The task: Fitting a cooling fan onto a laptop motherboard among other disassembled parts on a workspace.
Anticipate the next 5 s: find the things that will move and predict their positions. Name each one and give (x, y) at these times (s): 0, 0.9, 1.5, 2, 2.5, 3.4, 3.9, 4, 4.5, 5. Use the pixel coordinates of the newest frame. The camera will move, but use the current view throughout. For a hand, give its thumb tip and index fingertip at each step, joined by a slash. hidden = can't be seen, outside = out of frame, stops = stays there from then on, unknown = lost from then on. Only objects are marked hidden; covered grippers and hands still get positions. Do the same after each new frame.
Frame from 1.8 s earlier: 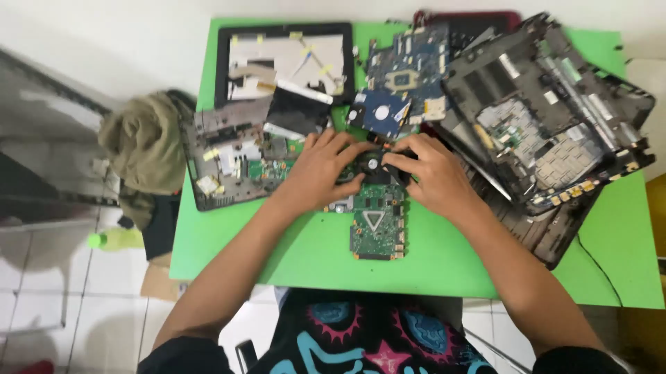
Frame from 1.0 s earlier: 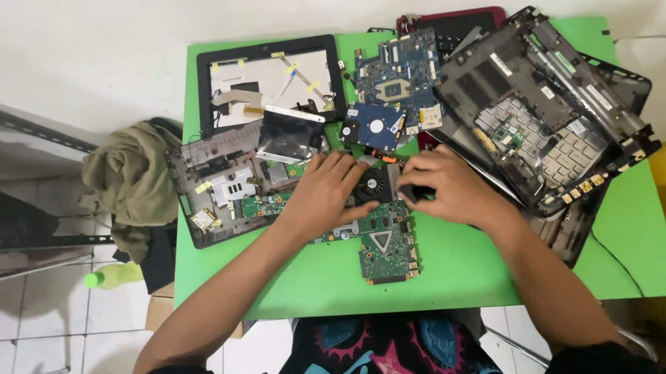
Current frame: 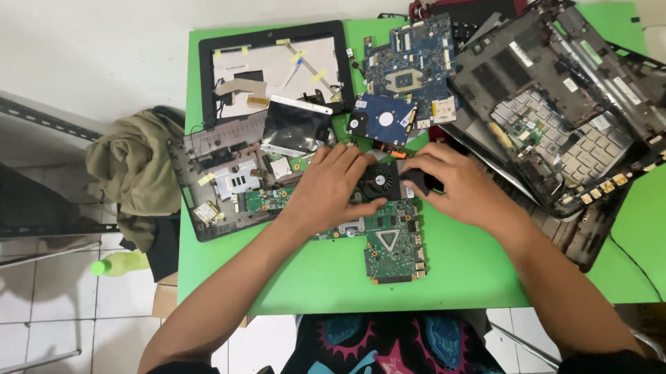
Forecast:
small black cloth-like pad: (421, 182) (406, 199) (404, 188) (408, 183) (409, 178) (374, 192) (386, 179) (378, 184) (376, 191) (396, 211)
left hand: (383, 202)/(373, 162) (382, 203)/(373, 163) (381, 203)/(373, 164) (381, 203)/(373, 163) (383, 203)/(373, 162) (374, 211)/(367, 135) (383, 206)/(372, 137) (381, 207)/(372, 140) (373, 215)/(371, 141) (375, 216)/(375, 143)
right hand: (410, 184)/(405, 170) (404, 198)/(392, 186) (416, 185)/(392, 175) (418, 181)/(393, 159) (415, 176)/(400, 160) (386, 184)/(367, 176) (404, 173)/(387, 157) (396, 174)/(375, 165) (385, 186)/(371, 179) (395, 199)/(375, 201)

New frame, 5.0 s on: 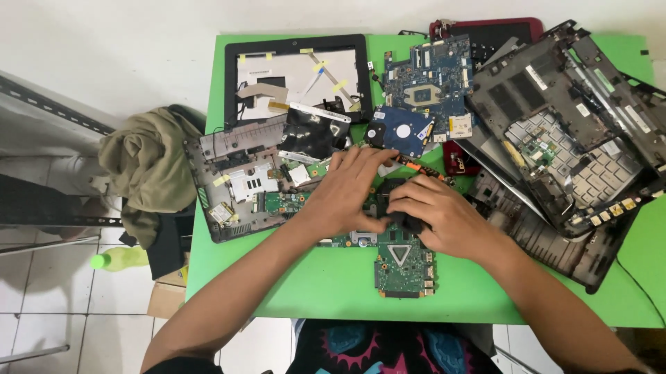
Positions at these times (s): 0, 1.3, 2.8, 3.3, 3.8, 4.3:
small black cloth-like pad: (410, 221) (424, 225) (392, 229) (387, 222) (381, 230) (399, 240)
left hand: (389, 225)/(394, 154) (371, 186)/(395, 174) (386, 190)/(389, 180) stops
right hand: (410, 210)/(390, 210) (424, 225)/(420, 213) (401, 221)/(391, 217) (392, 212)/(383, 203) (387, 222)/(378, 214) (403, 234)/(379, 228)

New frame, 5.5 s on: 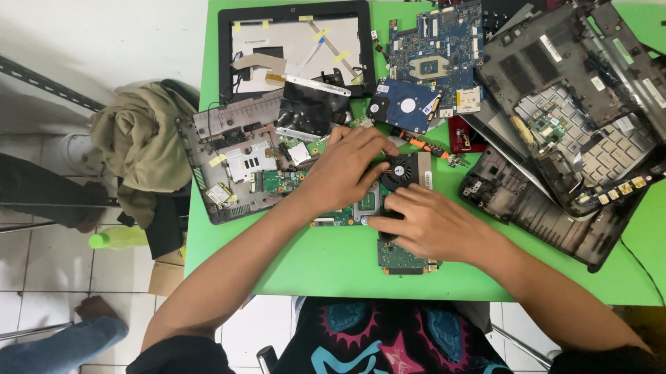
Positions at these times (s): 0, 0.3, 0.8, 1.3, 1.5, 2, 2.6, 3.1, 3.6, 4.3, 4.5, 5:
small black cloth-like pad: (390, 223) (391, 223) (417, 191) (425, 182) (433, 179) (437, 182) (434, 177) (426, 193) (433, 189) (436, 191) (438, 180) (437, 189)
right hand: (387, 235)/(370, 225) (390, 235)/(365, 221) (406, 192)/(400, 167) (419, 187)/(414, 167) (427, 183)/(418, 162) (423, 186)/(418, 168) (425, 181)/(423, 164) (424, 193)/(408, 179) (417, 192)/(418, 183) (420, 191)/(421, 182) (426, 182)/(427, 173) (423, 193)/(421, 183)

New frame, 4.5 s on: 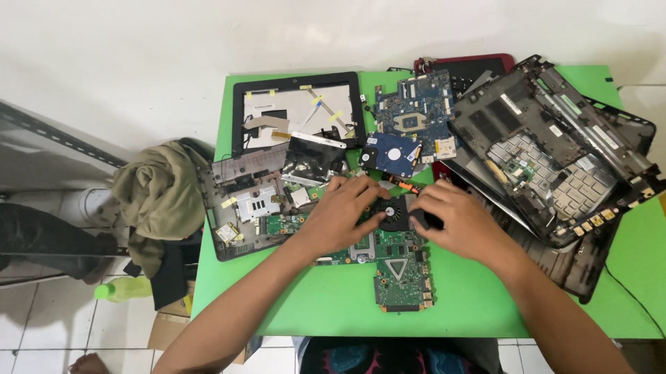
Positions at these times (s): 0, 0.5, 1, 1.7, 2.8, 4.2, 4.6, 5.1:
small black cloth-like pad: (426, 220) (426, 229) (433, 235) (436, 264) (436, 276) (417, 293) (400, 287) (407, 300)
right hand: (415, 223)/(415, 214) (414, 233)/(411, 224) (422, 238)/(414, 230) (427, 277)/(433, 270) (429, 292)/(432, 284) (404, 308)/(400, 301) (398, 288)/(376, 287) (391, 310)/(387, 303)

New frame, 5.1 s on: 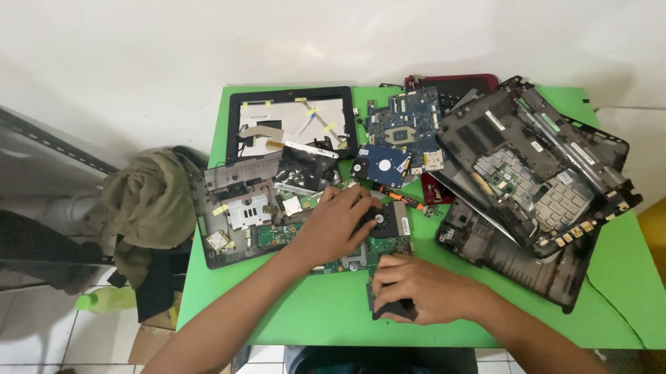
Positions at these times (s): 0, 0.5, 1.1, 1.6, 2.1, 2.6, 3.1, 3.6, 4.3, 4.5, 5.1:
small black cloth-like pad: (395, 309) (396, 307) (393, 313) (388, 282) (385, 311) (394, 253) (395, 232) (376, 233) (379, 262) (381, 261) (367, 267)
left hand: (376, 221)/(379, 204) (376, 221)/(379, 205) (376, 221)/(379, 205) (378, 223)/(378, 208) (377, 222)/(378, 208) (363, 210)/(362, 206) (341, 255)/(335, 218) (349, 235)/(345, 224) (349, 233)/(348, 218) stops
right hand: (380, 319)/(376, 312) (381, 319)/(378, 311) (380, 327)/(373, 319) (371, 279)/(371, 274) (370, 312)/(366, 304) (383, 251)/(377, 239) (386, 242)/(375, 224) (367, 237)/(366, 235) (365, 261)/(364, 258) (368, 261)/(367, 257) (353, 267)/(351, 263)

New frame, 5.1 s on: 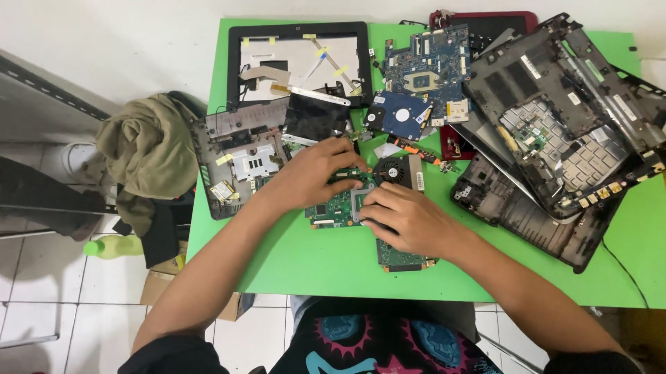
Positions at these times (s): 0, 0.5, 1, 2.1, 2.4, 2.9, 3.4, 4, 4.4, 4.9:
small black cloth-like pad: (380, 221) (394, 221) (385, 223) (383, 224) (383, 225) (382, 226) (383, 225) (386, 226) (392, 223) (397, 226)
right hand: (365, 221)/(362, 217) (376, 220)/(375, 218) (366, 227)/(366, 218) (365, 227)/(369, 221) (367, 227)/(369, 222) (364, 225)/(363, 221) (367, 226)/(370, 221) (369, 226)/(370, 220) (376, 228)/(374, 218) (379, 225)/(374, 220)

